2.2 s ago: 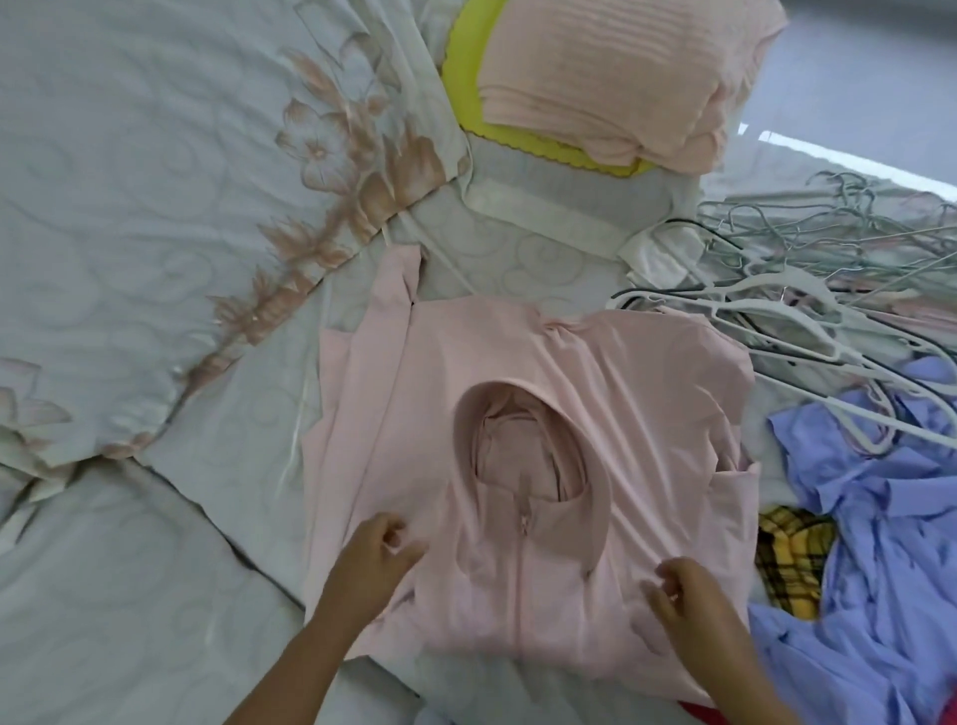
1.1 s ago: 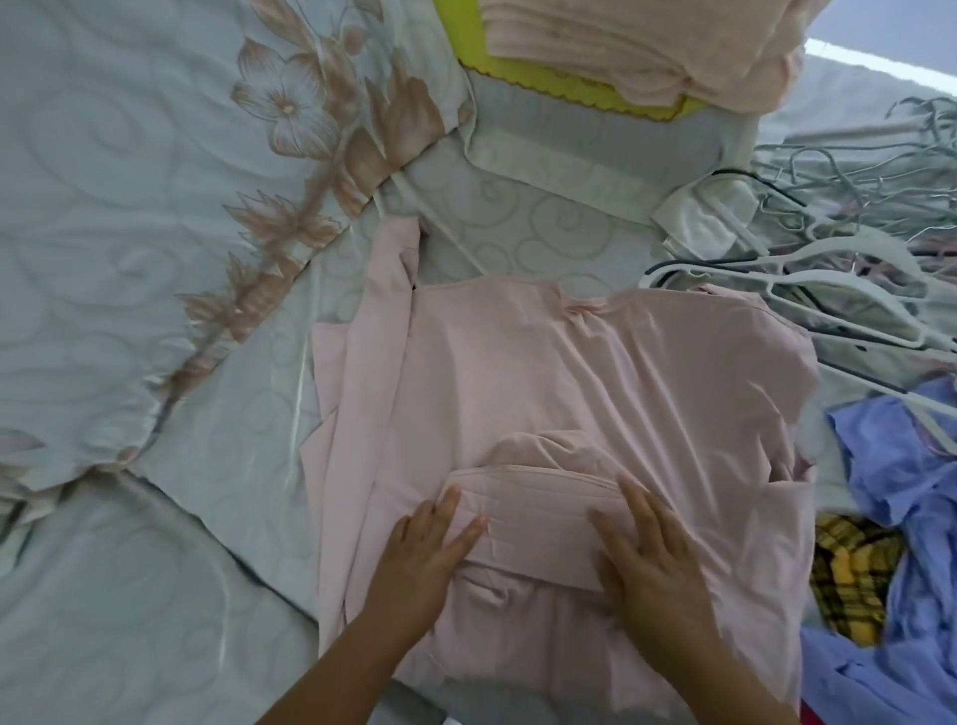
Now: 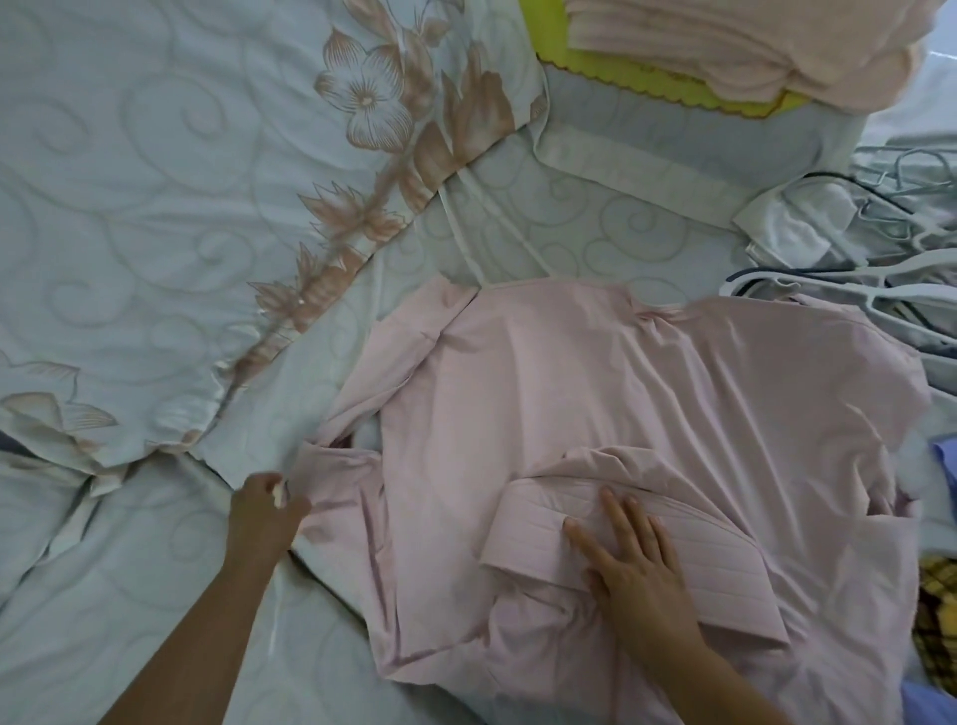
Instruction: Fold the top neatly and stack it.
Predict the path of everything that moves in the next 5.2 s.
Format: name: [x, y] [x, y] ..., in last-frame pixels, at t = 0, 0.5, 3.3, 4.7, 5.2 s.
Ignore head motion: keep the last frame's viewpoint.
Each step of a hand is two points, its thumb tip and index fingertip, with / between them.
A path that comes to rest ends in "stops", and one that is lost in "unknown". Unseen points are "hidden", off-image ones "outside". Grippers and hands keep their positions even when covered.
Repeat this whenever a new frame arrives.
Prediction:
pink zip-up hooded jacket: [628, 493] [624, 484] [662, 515] [659, 507] [657, 504]
left hand: [306, 506]/[283, 490] [404, 314]/[396, 333] [649, 615]/[658, 553] [563, 567]/[537, 523] [427, 400]/[422, 421]
right hand: [597, 571]/[573, 520] [591, 553]/[573, 514] outside/[945, 397] [679, 581]/[650, 549] [653, 603]/[624, 544]

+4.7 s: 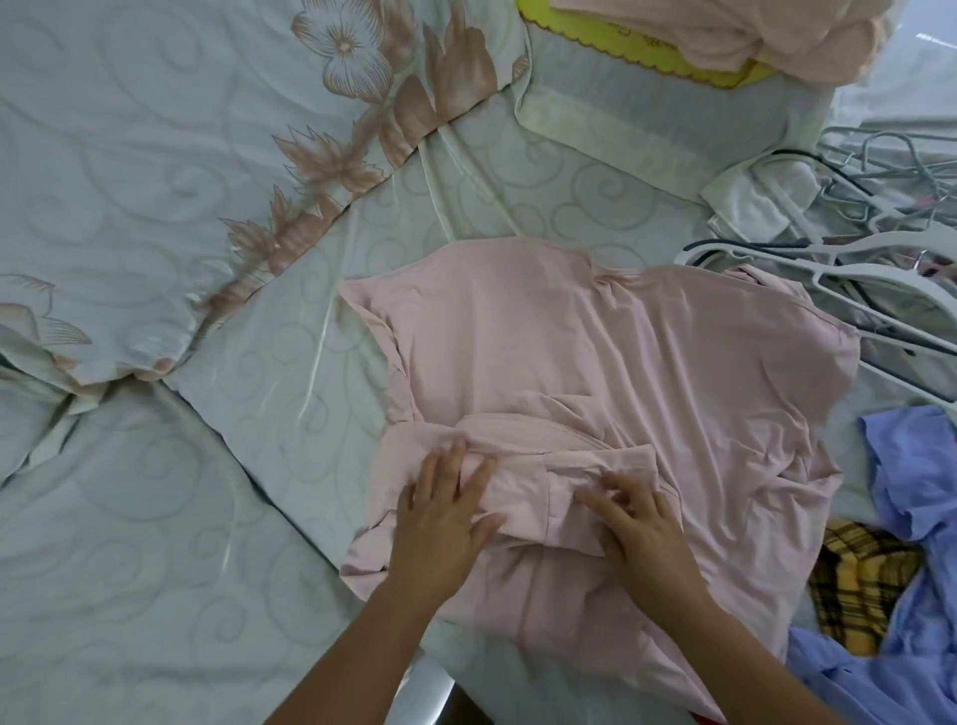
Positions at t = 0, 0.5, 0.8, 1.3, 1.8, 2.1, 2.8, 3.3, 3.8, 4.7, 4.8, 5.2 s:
pink zip-up hooded jacket: [591, 456] [589, 454] [591, 445] [626, 450] [605, 452] [601, 455] [607, 449] [607, 452] [591, 461] [537, 452] stops
left hand: [494, 503]/[479, 465] [384, 343]/[379, 363] [385, 300]/[384, 303] [470, 382]/[446, 361] [384, 545]/[380, 523] [334, 585]/[325, 577] [546, 359]/[522, 337] [579, 381]/[573, 333] [593, 505]/[589, 472] [542, 463]/[528, 469] [551, 457]/[533, 461] [575, 483]/[565, 464]
right hand: [599, 523]/[579, 494] [579, 545]/[556, 489] [577, 542]/[557, 483] [579, 545]/[561, 482] [615, 508]/[602, 474] [609, 568]/[589, 511] [600, 548]/[576, 494] [595, 533]/[580, 479] [783, 523]/[804, 542] [636, 513]/[656, 490] [644, 522]/[654, 506] [573, 611]/[571, 592]

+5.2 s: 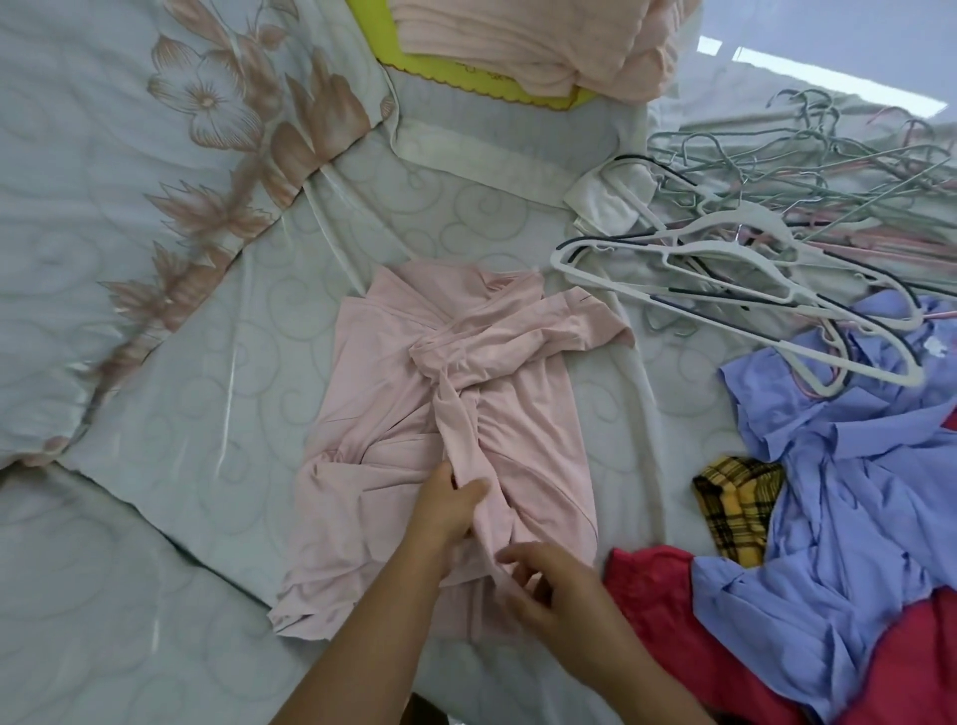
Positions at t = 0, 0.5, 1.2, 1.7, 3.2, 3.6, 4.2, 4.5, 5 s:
pink zip-up hooded jacket: [452, 448] [451, 453] [441, 454] [457, 446] [412, 488] [403, 506] [440, 471] [425, 479] [388, 510]
left hand: [491, 472]/[482, 459] [387, 549]/[394, 548] [294, 419]/[292, 433] [449, 349]/[429, 333] outside outside outside outside [306, 455]/[309, 452]
right hand: [499, 587]/[492, 569] [537, 630]/[529, 601] [508, 524]/[490, 494] [515, 436]/[509, 419] [461, 638]/[462, 616] [471, 602]/[479, 594] [446, 624]/[450, 621] [449, 602]/[450, 541] [547, 490]/[504, 487]

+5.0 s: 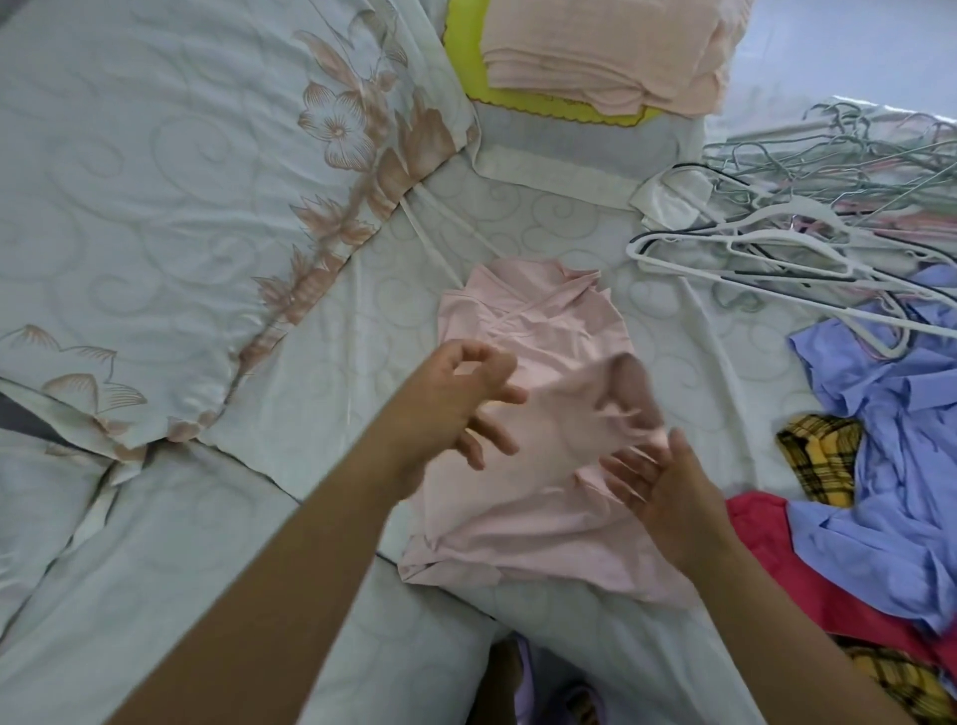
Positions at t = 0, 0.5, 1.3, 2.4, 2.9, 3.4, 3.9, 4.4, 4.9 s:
pink zip-up hooded jacket: [541, 433] [547, 434] [540, 425] [546, 376] [537, 335] [528, 336] [528, 335] [699, 402] outside
left hand: [515, 359]/[501, 367] [457, 489]/[439, 494] [455, 495]/[427, 505] [415, 383]/[434, 380] [460, 350]/[421, 370] [445, 359]/[439, 366] [471, 345]/[458, 351] [592, 376]/[596, 378] outside
right hand: [664, 426]/[619, 430] [638, 446]/[635, 448] [634, 467]/[671, 477] [654, 361]/[666, 370] [622, 355]/[642, 383] [611, 317]/[602, 360] [608, 335]/[598, 359] [796, 416]/[773, 422] outside

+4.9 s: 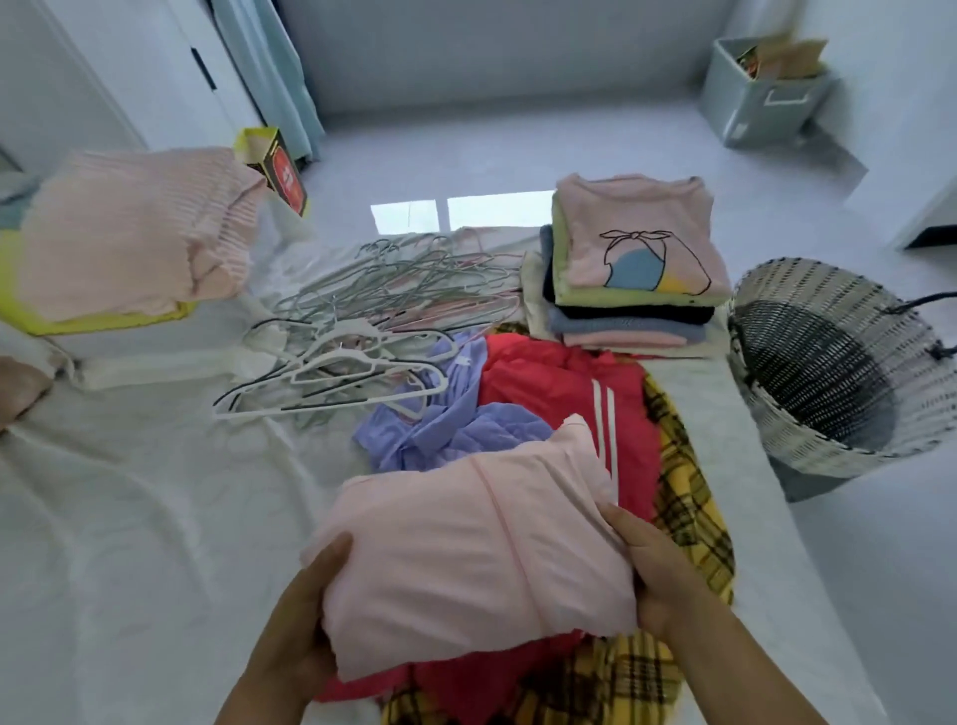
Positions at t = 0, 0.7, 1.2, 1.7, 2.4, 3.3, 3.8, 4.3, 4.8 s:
pink zip-up hooded jacket: [476, 550] [671, 260] [649, 228] [643, 238] stops
lavender polo shirt: [449, 419] [449, 419] [449, 419] [449, 419] [488, 426] [462, 440] [524, 428] [611, 448] hidden
left hand: [363, 538]/[399, 537] [586, 230]/[587, 237] [630, 238]/[595, 218] [606, 259]/[587, 238] [440, 481]/[402, 469] [578, 526]/[575, 537] [518, 417]/[542, 380] [549, 385]/[545, 384] [584, 307]/[551, 321]
right hand: [591, 495]/[566, 502] [773, 228]/[751, 235] [704, 231]/[712, 230] [687, 250]/[711, 245] [573, 413]/[575, 397] [539, 479]/[537, 479] [587, 497]/[561, 472] [722, 447]/[696, 426] outside/[904, 386]

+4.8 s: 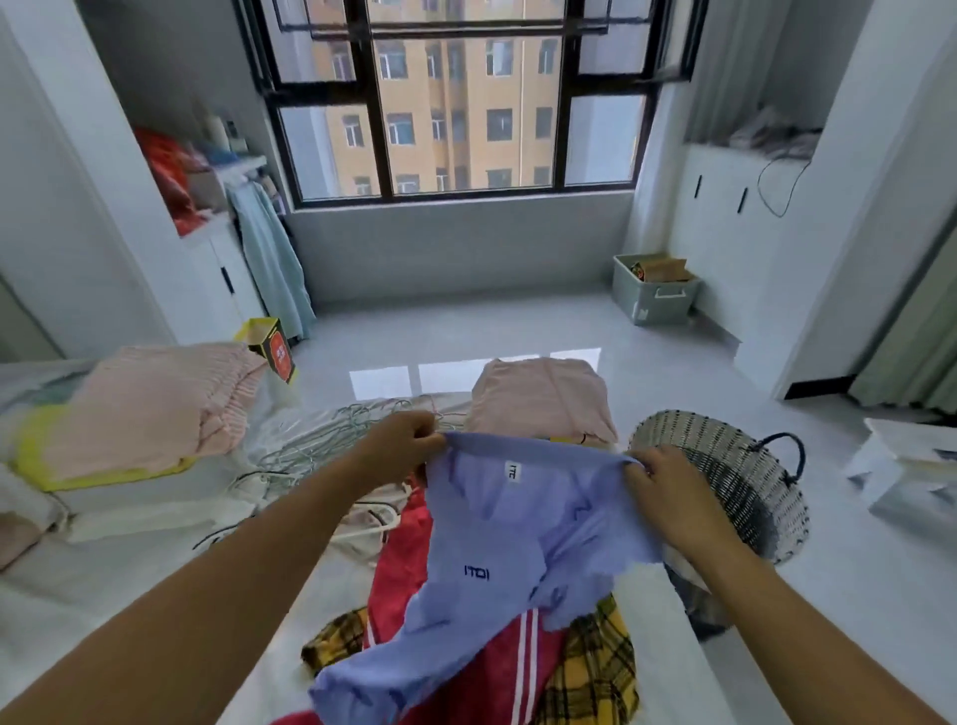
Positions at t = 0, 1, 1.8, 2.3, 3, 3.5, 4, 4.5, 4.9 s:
lavender polo shirt: [501, 553] hidden hidden hidden hidden hidden outside outside [80, 705]
left hand: [444, 441]/[426, 449] outside unknown
right hand: [626, 459]/[611, 477] outside/[460, 91] outside outside [49, 178]/[133, 177] outside/[60, 425] outside [194, 580]/[206, 576] [160, 637]/[166, 628]

